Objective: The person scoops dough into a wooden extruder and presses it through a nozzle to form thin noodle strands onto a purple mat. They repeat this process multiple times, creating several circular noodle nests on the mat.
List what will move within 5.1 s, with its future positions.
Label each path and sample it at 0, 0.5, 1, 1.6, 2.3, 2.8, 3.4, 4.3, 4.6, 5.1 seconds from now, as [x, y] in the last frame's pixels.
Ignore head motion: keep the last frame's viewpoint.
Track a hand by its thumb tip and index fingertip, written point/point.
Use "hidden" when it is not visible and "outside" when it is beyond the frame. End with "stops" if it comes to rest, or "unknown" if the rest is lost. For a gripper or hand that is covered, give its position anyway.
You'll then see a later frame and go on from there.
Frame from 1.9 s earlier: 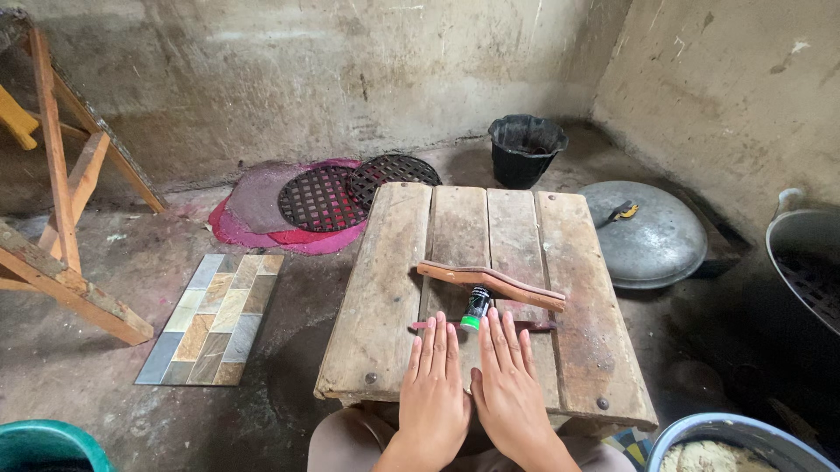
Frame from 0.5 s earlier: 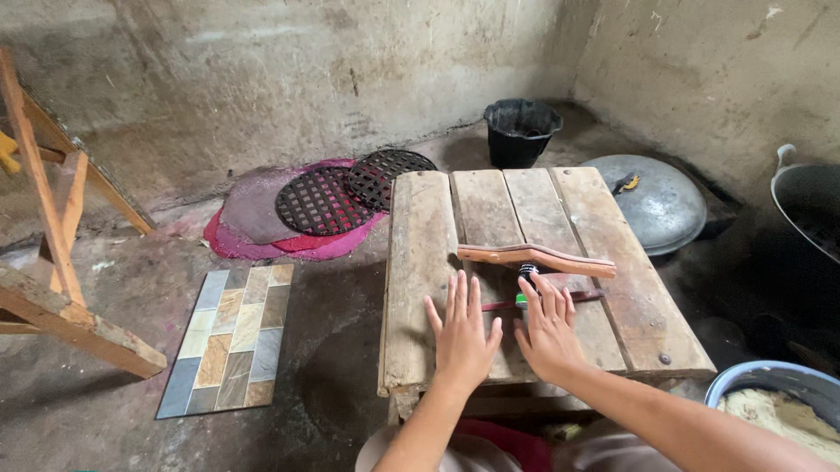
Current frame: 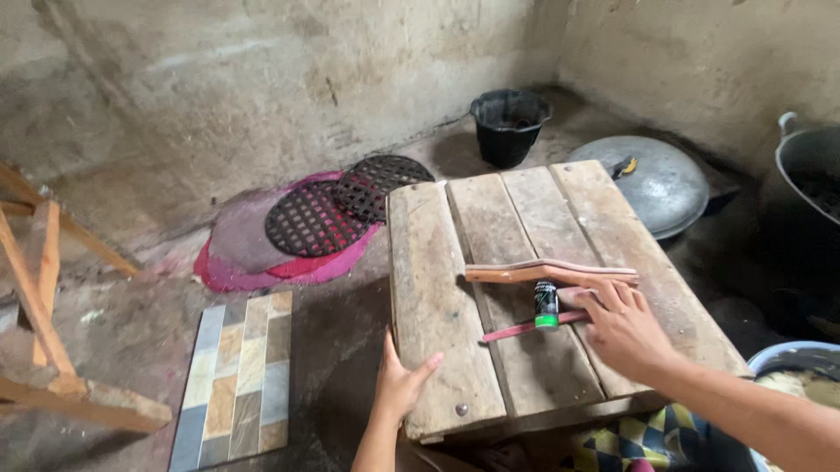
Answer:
wooden extruder barrel with green nozzle: [546, 282] [546, 282] [546, 282] [546, 282] [546, 282] [520, 298] [640, 277] [558, 305] [656, 290] [745, 304]
wooden plunger with white piston: [547, 264] [547, 264] [547, 264] [547, 264] [547, 264] [512, 279] [659, 256] [572, 280] [679, 269] [778, 284]
pink scooping stick: [534, 325] [545, 315] [629, 304] [624, 283] [504, 289] [530, 288] [704, 265] [621, 276] [725, 280] [824, 312]
round black woven tray: hidden outside outside outside outside [71, 467] [497, 336] stops
round purple mat: hidden hidden hidden hidden hidden hidden hidden outside [339, 336] [480, 317]
left hand: [439, 357]/[385, 328] [433, 347]/[385, 320] [405, 391]/[356, 360] [358, 402]/[331, 377] outside outside outside outside [444, 338]/[431, 285] [585, 396]/[575, 342]
right hand: [590, 333]/[574, 291] [588, 314]/[578, 289] [672, 328]/[657, 290] [623, 317]/[617, 283] [549, 309]/[530, 264] [558, 295]/[559, 276] [648, 324]/[647, 307] [580, 338]/[575, 317] [639, 339]/[644, 321] [713, 363]/[717, 347]

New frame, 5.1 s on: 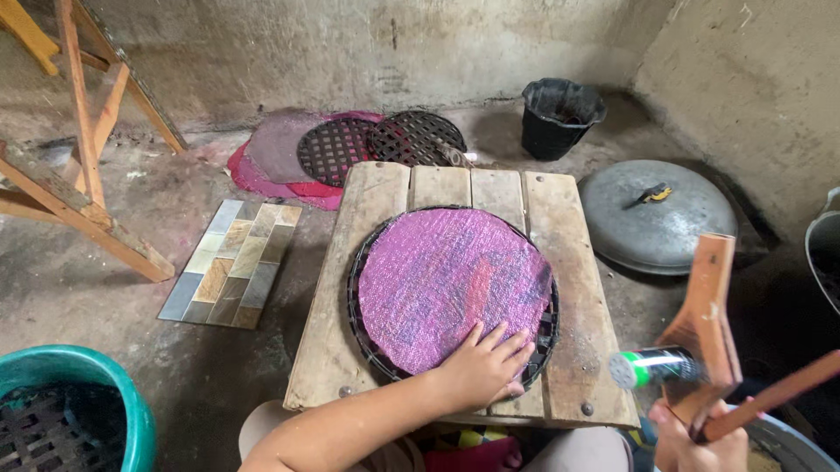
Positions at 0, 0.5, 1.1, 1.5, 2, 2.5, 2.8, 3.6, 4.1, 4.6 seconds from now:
wooden extruder barrel with green nozzle: [686, 357] [418, 399] [448, 431] [455, 385] [510, 409] [501, 403] outside [746, 456] [659, 381] [497, 294]
wooden plunger with white piston: [723, 347] [467, 413] [524, 403] [582, 384] [635, 380] [561, 358] [737, 446] [796, 419] [713, 344] [534, 264]
pink scooping stick: [774, 396] [501, 457] [558, 345] [622, 365] [692, 388] [751, 407] outside outside [784, 453] [661, 320]
left hand: [521, 394]/[531, 345] [457, 454]/[475, 433] [416, 451]/[469, 464] [470, 427]/[488, 414] [509, 426]/[570, 406] [526, 443]/[534, 425] outside/[704, 434] outside/[752, 390] [674, 405]/[679, 358] [507, 327]/[519, 296]
right hand: [659, 412]/[670, 400] [513, 440]/[522, 402] [543, 337]/[580, 342] [624, 346]/[630, 331] [704, 314]/[685, 310] [771, 463]/[805, 441] outside outside outside/[790, 443] [681, 342]/[659, 306]

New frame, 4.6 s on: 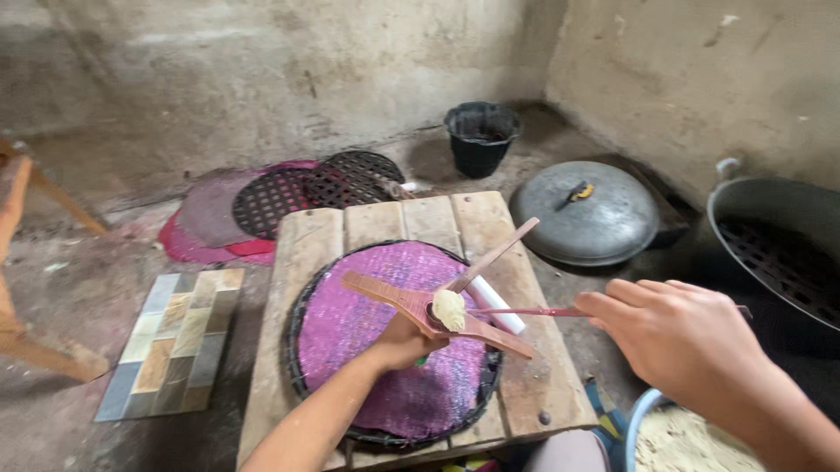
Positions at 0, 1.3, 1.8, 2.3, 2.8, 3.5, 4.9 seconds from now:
wooden extruder barrel with green nozzle: [438, 316] [368, 315] [386, 316] [382, 324] [326, 321] [412, 393] [469, 304]
wooden plunger with white piston: [470, 279] [380, 267] [398, 264] [393, 268] [340, 266] [514, 337] [524, 314]
pink scooping stick: [571, 312] [414, 293] [431, 299] [428, 315] [637, 330] hidden hidden
round purple mat: [394, 340] [394, 340] [394, 340] [394, 340] [394, 340] [394, 340] [401, 356]
left hand: [454, 346]/[461, 313] [399, 332]/[378, 286] [404, 328]/[394, 302] [400, 334]/[383, 295] [355, 333]/[356, 319] [437, 429]/[447, 362] outside/[382, 464]
right hand: [589, 329]/[567, 299] [466, 303]/[430, 282] [425, 316]/[418, 301] [469, 329]/[435, 305] [599, 322]/[623, 271] [525, 326]/[540, 239] [513, 396]/[483, 347]

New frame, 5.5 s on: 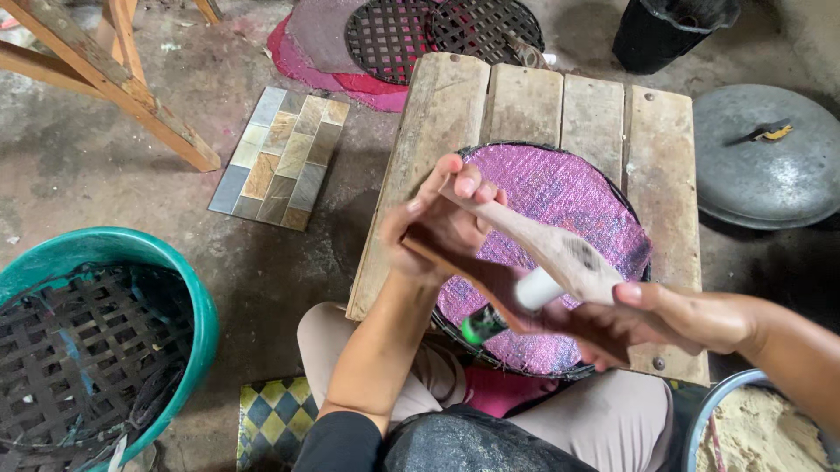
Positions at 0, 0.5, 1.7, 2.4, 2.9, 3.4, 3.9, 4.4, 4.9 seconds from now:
wooden extruder barrel with green nozzle: [509, 299] [480, 281] [493, 263] [486, 269] [465, 218] [465, 204] [485, 178] [497, 167] [512, 175]
wooden plunger with white piston: [567, 262] [517, 255] [534, 243] [527, 242] [489, 196] [492, 177] [511, 150] [523, 146] [539, 145]
left hand: [410, 201]/[451, 169] [388, 191]/[399, 188] [462, 218]/[481, 255] [355, 175]/[429, 136] [355, 131]/[382, 144] [352, 115]/[378, 125] [395, 101]/[462, 112] [434, 203]/[427, 170] [388, 63]/[434, 75]
right hand: [611, 282]/[562, 323] [563, 279]/[575, 331] [571, 268]/[575, 283] [578, 255]/[557, 306] [525, 208]/[541, 259] [529, 187]/[549, 243] [545, 163]/[548, 198] [555, 164]/[552, 188] [573, 157]/[569, 219]

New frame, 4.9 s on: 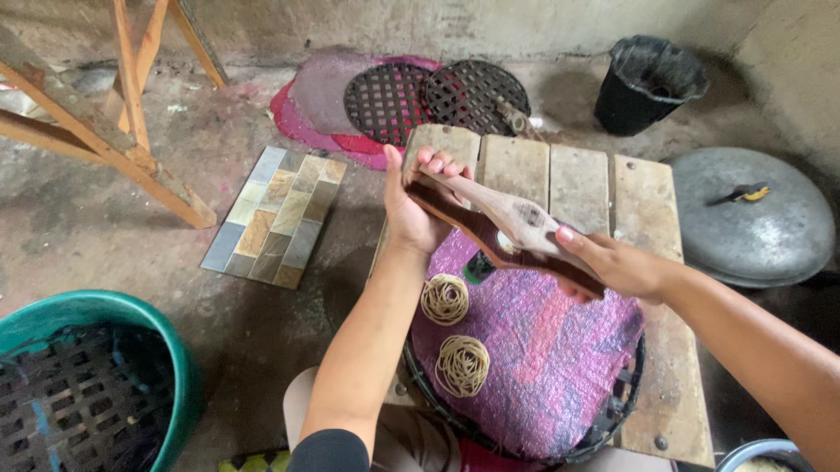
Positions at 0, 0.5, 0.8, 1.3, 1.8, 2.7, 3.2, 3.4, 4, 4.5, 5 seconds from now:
wooden extruder barrel with green nozzle: [501, 246] [507, 233] [485, 224] [511, 222] [527, 198] [528, 232] [537, 221] [564, 227] [581, 212] [626, 212] [686, 250]
wooden plunger with white piston: [526, 219] [524, 209] [505, 201] [531, 199] [551, 183] [547, 214] [557, 204] [580, 204] [604, 198] [661, 202] [728, 253]
left hand: [381, 145]/[425, 156] [394, 149]/[424, 171] [379, 131]/[409, 156] [440, 148]/[486, 177] [460, 196]/[470, 213] [445, 140]/[466, 165] [449, 130]/[472, 154] [471, 139]/[490, 161] [519, 198]/[539, 209] [506, 237]/[533, 200] [510, 248]/[530, 240]
right hand: [560, 229]/[560, 287] [548, 224]/[561, 245] [530, 217]/[539, 247] [563, 214]/[568, 246] [578, 203]/[571, 217] [570, 233]/[572, 239] [582, 222]/[584, 234] [607, 221]/[613, 240] [630, 219]/[620, 228] [687, 235]/[656, 242] [758, 302]/[702, 312]

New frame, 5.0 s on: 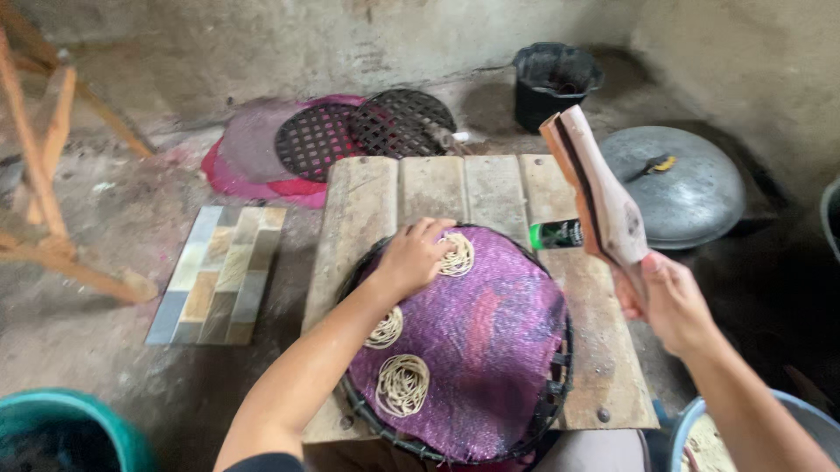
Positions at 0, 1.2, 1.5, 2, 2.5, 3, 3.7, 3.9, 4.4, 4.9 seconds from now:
wooden extruder barrel with green nozzle: [588, 226] [354, 324] [452, 359] [354, 394] [364, 371] [397, 369] [476, 339] [448, 329] [425, 315] [418, 316]
wooden plunger with white piston: [621, 220] [548, 406] [511, 316] [411, 340] [422, 311] [453, 309] [532, 301] [504, 293] [471, 269] [465, 268]
pink scooping stick: [690, 459] [690, 459] [690, 459] outside outside outside [601, 327] [555, 314] [529, 313] [519, 318]
left hand: [437, 256]/[454, 245] [385, 367]/[404, 351] [460, 384]/[477, 386] [419, 401]/[429, 392] [408, 405]/[419, 394] [430, 399]/[441, 388] [499, 367]/[489, 319] [482, 350]/[477, 323] [464, 331]/[451, 289] [453, 331]/[446, 294]
right hand: [652, 259]/[616, 278] [612, 383]/[623, 376] [642, 303]/[629, 291] outside outside outside [593, 343]/[573, 322] [518, 349]/[501, 328] [510, 339]/[484, 314] [473, 338]/[456, 312]

